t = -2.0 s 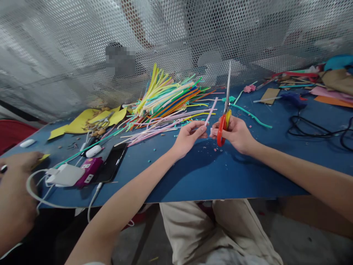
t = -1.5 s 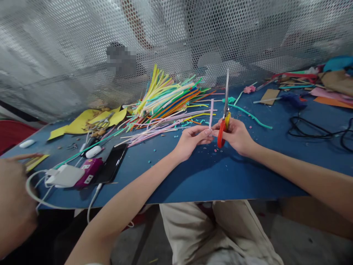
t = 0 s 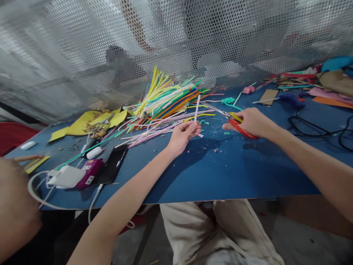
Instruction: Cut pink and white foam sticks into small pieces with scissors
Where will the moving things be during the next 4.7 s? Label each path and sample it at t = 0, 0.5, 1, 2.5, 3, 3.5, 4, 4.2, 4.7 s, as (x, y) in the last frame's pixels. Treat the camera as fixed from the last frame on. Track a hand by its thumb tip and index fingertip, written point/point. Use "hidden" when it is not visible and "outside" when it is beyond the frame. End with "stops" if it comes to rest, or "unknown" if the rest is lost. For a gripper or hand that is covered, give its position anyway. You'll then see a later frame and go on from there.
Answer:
scissors with red and yellow handles: (230, 118) (222, 131) (223, 135) (221, 132) (222, 131) (222, 131) (221, 132) (220, 133) (221, 135)
pale pink foam stick: (197, 110) (203, 112) (210, 116) (207, 116) (207, 117) (207, 116) (206, 116) (206, 116) (207, 119)
left hand: (198, 124)/(199, 124) (201, 127)/(201, 130) (205, 132)/(205, 136) (205, 135)/(206, 138) (206, 137)/(209, 138) (202, 130)/(202, 132) (203, 132)/(204, 134) (204, 132)/(206, 134) (205, 134)/(207, 136)
right hand: (223, 128)/(242, 128) (219, 143)/(227, 138) (217, 149)/(225, 142) (221, 142)/(224, 139) (222, 142)/(225, 138) (222, 142)/(224, 138) (221, 143)/(225, 140) (221, 143)/(224, 139) (217, 148)/(225, 142)

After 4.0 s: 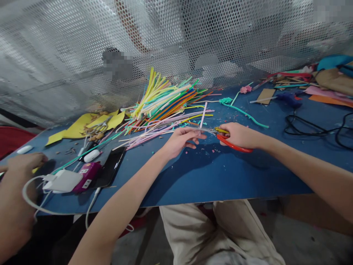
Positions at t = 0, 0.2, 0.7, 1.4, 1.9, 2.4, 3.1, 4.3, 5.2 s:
scissors with red and yellow handles: (218, 132) (218, 133) (218, 136) (217, 137) (217, 138) (215, 136) (218, 126) (218, 123) (236, 109)
pale pink foam stick: (203, 117) (202, 117) (201, 120) (199, 122) (196, 123) (184, 126) (176, 128) (191, 128) (208, 130)
left hand: (201, 132)/(202, 134) (201, 133)/(203, 135) (203, 135)/(205, 137) (202, 135)/(204, 139) (202, 135)/(201, 144) (200, 136)/(203, 139) (176, 128)/(178, 127) (195, 128)/(194, 129) (205, 135)/(205, 133)
right hand: (219, 143)/(223, 140) (218, 143)/(222, 140) (215, 149)/(223, 142) (215, 154)/(221, 147) (216, 152)/(219, 146) (216, 147)/(220, 143) (217, 138)/(221, 135) (209, 137)/(219, 131) (216, 125)/(225, 122)

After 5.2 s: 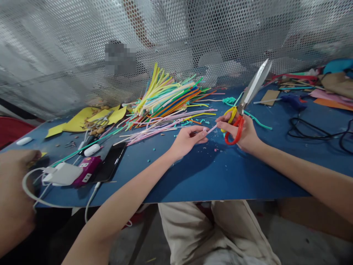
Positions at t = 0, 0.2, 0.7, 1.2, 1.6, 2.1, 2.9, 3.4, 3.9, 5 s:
scissors with red and yellow handles: (241, 108) (241, 112) (239, 110) (234, 114) (233, 115) (237, 112) (225, 123) (222, 129) stops
short pink foam piece: hidden hidden (207, 135) (209, 138) (209, 139) (205, 132) (198, 124) hidden hidden hidden
left hand: (208, 134)/(208, 132) (210, 134)/(208, 132) (212, 136)/(213, 141) (215, 142)/(216, 140) (214, 141)/(216, 143) (210, 135)/(210, 138) (202, 126)/(205, 127) (205, 130)/(206, 136) (205, 130)/(206, 134) (203, 130)/(205, 132)
right hand: (219, 124)/(229, 122) (215, 130)/(225, 124) (216, 127)/(227, 123) (214, 132)/(226, 126) (213, 132)/(225, 126) (216, 127)/(228, 124) (221, 135)/(228, 125) (219, 142)/(227, 135) (219, 143)/(228, 137) (223, 139)/(228, 136)

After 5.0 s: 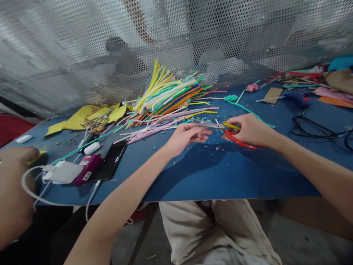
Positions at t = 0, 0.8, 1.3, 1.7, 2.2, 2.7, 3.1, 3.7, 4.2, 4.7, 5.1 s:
scissors with red and yellow handles: (223, 127) (223, 128) (224, 133) (222, 135) (220, 134) (220, 134) (219, 132) (227, 116) (228, 116) (226, 117) (221, 121)
short pink foam piece: hidden hidden (203, 128) (202, 128) (202, 129) (201, 128) (200, 127) (210, 130) (212, 133) stops
left hand: (205, 128)/(207, 130) (206, 129)/(207, 131) (206, 132)/(206, 136) (207, 131)/(206, 135) (200, 132)/(203, 135) (199, 132)/(203, 135) (202, 130)/(202, 133) (213, 133)/(212, 137) (216, 137)/(213, 142) (212, 144)/(212, 129) (213, 144)/(213, 135)
right hand: (225, 137)/(230, 135) (223, 139)/(228, 136) (223, 150)/(226, 144) (219, 151)/(220, 144) (214, 149)/(224, 143) (214, 149)/(223, 143) (217, 141)/(226, 141) (214, 131)/(215, 128) (213, 136)/(217, 129) (213, 137)/(220, 129) (211, 140)/(217, 133)

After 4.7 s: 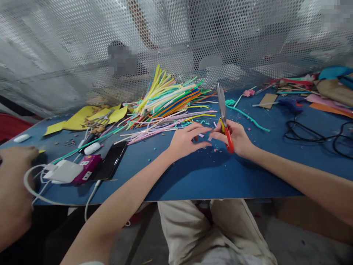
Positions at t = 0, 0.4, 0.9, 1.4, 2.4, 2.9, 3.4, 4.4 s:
scissors with red and yellow handles: (224, 120) (219, 124) (226, 120) (221, 123) (220, 112) (222, 116) (220, 121) (236, 118)
pale pink foam stick: (215, 124) (215, 124) (215, 124) (215, 124) (208, 122) (206, 121) (202, 125) (198, 124)
short pink foam piece: (210, 138) (209, 137) (205, 132) (203, 130) (204, 131) (209, 138) (203, 131) (194, 121)
left hand: (211, 146)/(210, 131) (212, 145)/(212, 137) (208, 138)/(205, 130) (205, 137)/(204, 128) (206, 138)/(205, 130) (211, 146)/(212, 137) (206, 138)/(208, 130) (198, 127)/(198, 120)
right hand: (211, 138)/(218, 132) (210, 141)/(215, 135) (216, 127)/(229, 130) (218, 132)/(228, 130) (212, 126)/(214, 130) (213, 130)/(214, 128) (211, 135)/(212, 132) (238, 117)/(243, 119)

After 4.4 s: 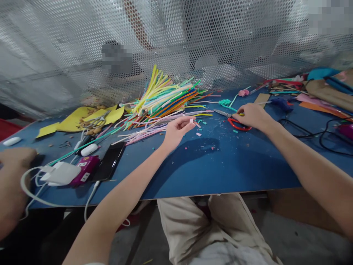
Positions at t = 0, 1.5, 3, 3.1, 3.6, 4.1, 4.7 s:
pale pink foam stick: (196, 123) (208, 120) (211, 121) (210, 121) (211, 123) (212, 122) (210, 125)
short pink foam piece: (191, 121) (205, 132) (206, 130) (205, 130) (205, 132) stops
left hand: (195, 126)/(196, 120) (206, 138)/(207, 128) (208, 134)/(209, 137) (208, 134)/(209, 139) (208, 137)/(208, 142) (206, 140)/(208, 140) (209, 139)/(208, 146)
right hand: (233, 116)/(239, 118) (205, 133)/(204, 133) (206, 131)/(206, 132) (205, 132)/(206, 133) (207, 131)/(205, 132) (206, 131)/(206, 135) (205, 135)/(205, 137)

